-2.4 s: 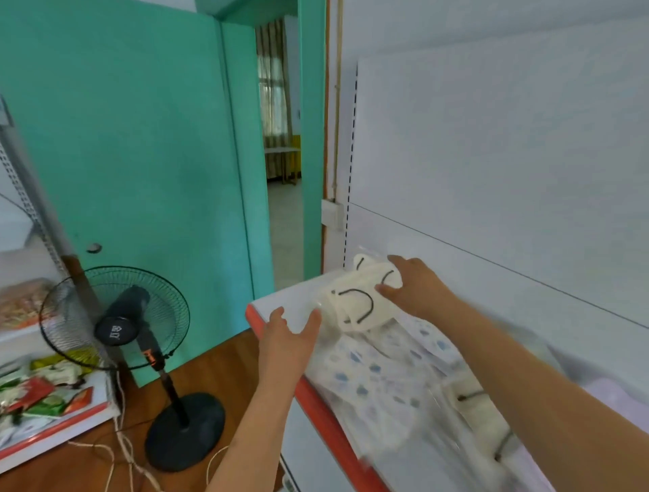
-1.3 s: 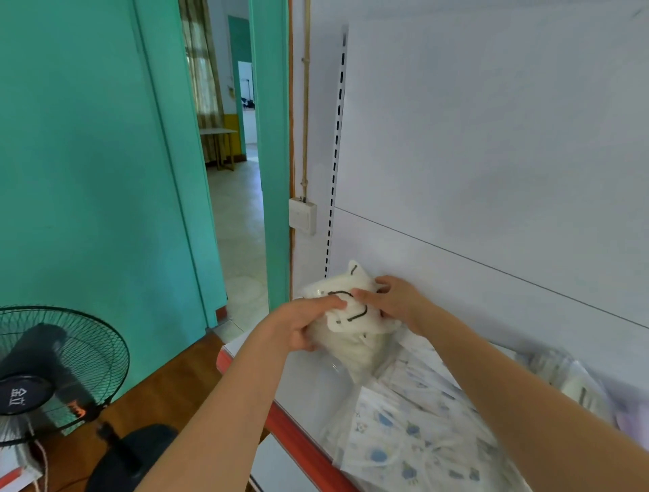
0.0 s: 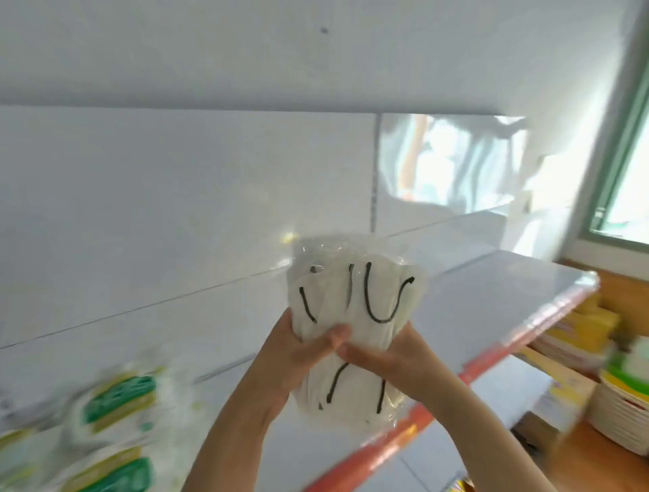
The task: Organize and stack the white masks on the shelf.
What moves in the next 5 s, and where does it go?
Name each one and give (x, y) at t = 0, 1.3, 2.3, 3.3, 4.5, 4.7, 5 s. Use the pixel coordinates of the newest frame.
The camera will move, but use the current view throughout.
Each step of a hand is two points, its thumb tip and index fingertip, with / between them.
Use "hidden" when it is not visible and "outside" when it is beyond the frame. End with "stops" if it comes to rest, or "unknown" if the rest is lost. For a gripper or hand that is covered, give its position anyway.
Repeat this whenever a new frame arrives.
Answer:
stack of white masks with black ear loops: (350, 330) (511, 229) (522, 242) (516, 256) (512, 245) stops
left hand: (352, 333)/(338, 303) (512, 225)/(498, 224) (530, 236)/(473, 233) (520, 264)/(486, 245) (511, 264)/(497, 237) (507, 265)/(494, 237) (514, 250)/(494, 239)
right hand: (333, 348)/(341, 305) (544, 244)/(519, 238) (534, 245)/(517, 233) (534, 257)/(513, 245) (525, 255)/(517, 227) stops

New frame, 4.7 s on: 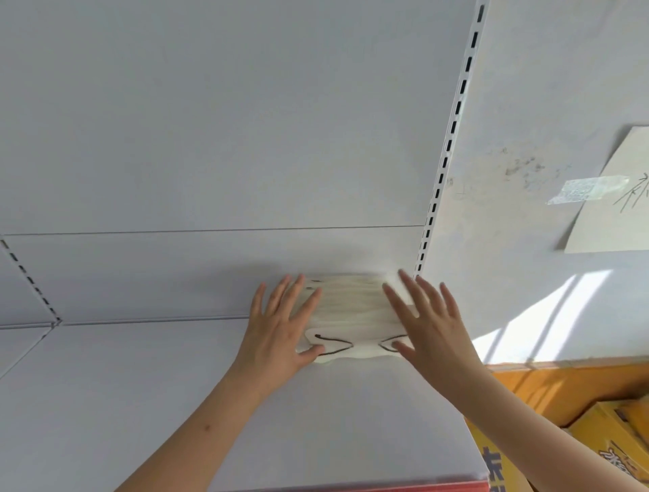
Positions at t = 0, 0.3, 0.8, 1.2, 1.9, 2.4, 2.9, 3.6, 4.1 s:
stack of white masks with black ear loops: (353, 319) (355, 318) (356, 319) (349, 317) (358, 310) (358, 340) (360, 318) (365, 332) (364, 331)
left hand: (321, 351)/(316, 288) (330, 329)/(323, 291) (321, 341)/(291, 284) (335, 344)/(287, 290) (333, 335)/(322, 297) (325, 376)/(319, 314) (331, 340)/(310, 291) (305, 298)/(295, 292) (298, 286)/(308, 293)
right hand: (395, 346)/(393, 281) (387, 336)/(393, 286) (382, 345)/(420, 284) (370, 336)/(392, 286) (381, 325)/(399, 283) (390, 374)/(397, 305) (390, 335)/(410, 284) (421, 303)/(432, 290) (429, 280)/(407, 285)

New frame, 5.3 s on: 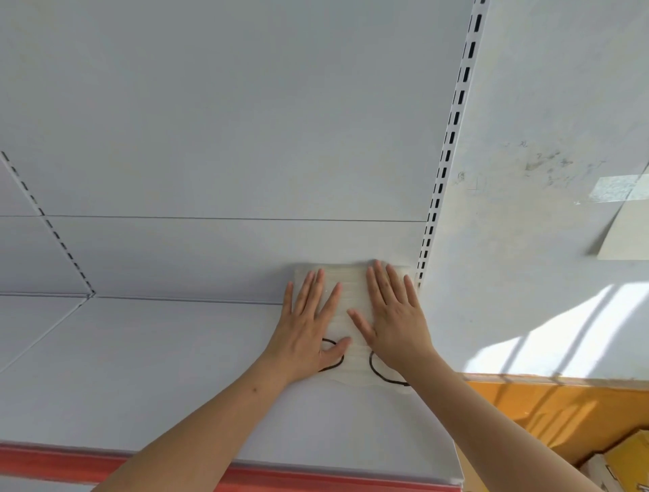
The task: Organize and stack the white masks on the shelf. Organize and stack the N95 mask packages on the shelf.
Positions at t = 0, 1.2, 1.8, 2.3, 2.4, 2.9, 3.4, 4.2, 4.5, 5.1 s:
bunch of N95 mask packages: hidden outside outside outside outside outside outside (202, 310) (240, 310) (218, 303)
left hand: (346, 335)/(334, 286) outside outside outside outside outside outside (178, 297)/(198, 277) (217, 290)/(216, 286) (175, 284)/(173, 266)
right hand: (352, 306)/(374, 271) outside outside outside outside outside outside (198, 326)/(232, 319) (241, 319)/(274, 305) (211, 284)/(241, 266)

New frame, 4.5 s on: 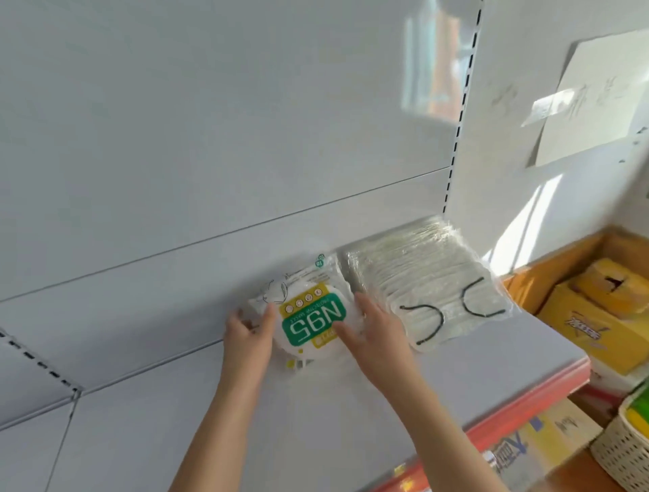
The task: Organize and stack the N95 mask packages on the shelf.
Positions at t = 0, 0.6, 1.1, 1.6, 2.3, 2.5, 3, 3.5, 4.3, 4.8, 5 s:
bunch of N95 mask packages: (309, 317) (301, 315) hidden hidden hidden hidden (304, 290) stops
bunch of N95 mask packages: outside outside outside outside outside outside (125, 356) (258, 357) (320, 362) (325, 367) (335, 364)
left hand: (281, 306)/(263, 306) (234, 319)/(208, 303) outside outside outside outside (31, 394)/(62, 360) (240, 383)/(237, 327) (310, 344)/(268, 316) (283, 351)/(242, 320) (199, 376)/(157, 338)
right hand: (333, 321)/(350, 293) (294, 296)/(315, 264) outside outside outside outside (175, 339)/(186, 355) (280, 348)/(327, 265) (325, 357)/(356, 293) (322, 304)/(359, 258) (163, 296)/(199, 238)

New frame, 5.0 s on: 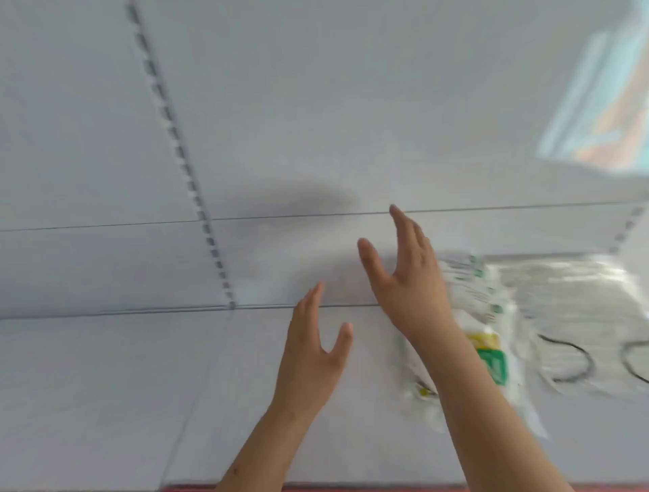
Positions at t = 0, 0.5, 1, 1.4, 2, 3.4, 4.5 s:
bunch of N95 mask packages: outside outside outside outside outside (319, 299) hidden
left hand: (343, 319)/(315, 279) outside/(1, 328) outside outside outside (312, 283)/(299, 277) (6, 335)/(19, 316)
right hand: (348, 242)/(377, 207) outside outside outside outside (342, 294)/(388, 251) outside

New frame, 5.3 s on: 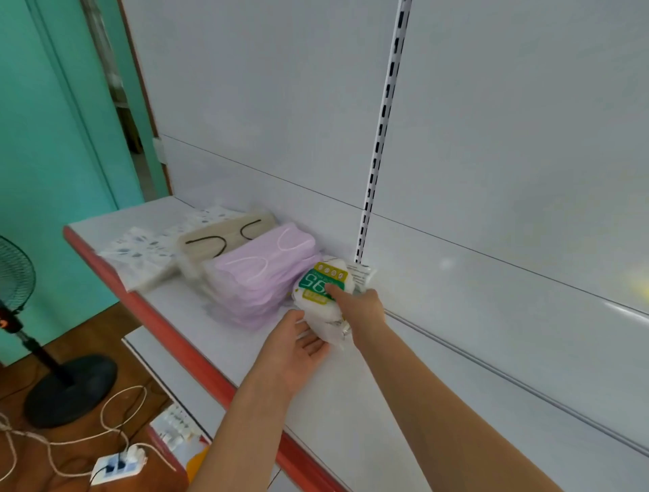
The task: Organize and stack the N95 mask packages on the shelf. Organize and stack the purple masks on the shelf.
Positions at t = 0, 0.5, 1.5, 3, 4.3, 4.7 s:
bunch of N95 mask packages: (327, 291) (399, 300) outside hidden hidden hidden
stack of purple masks: (262, 272) (262, 272) hidden hidden (267, 271) (272, 264)
left hand: (312, 314)/(323, 317) (393, 297)/(408, 306) outside unknown
right hand: (318, 279)/(346, 296) (404, 350)/(421, 299) outside unknown

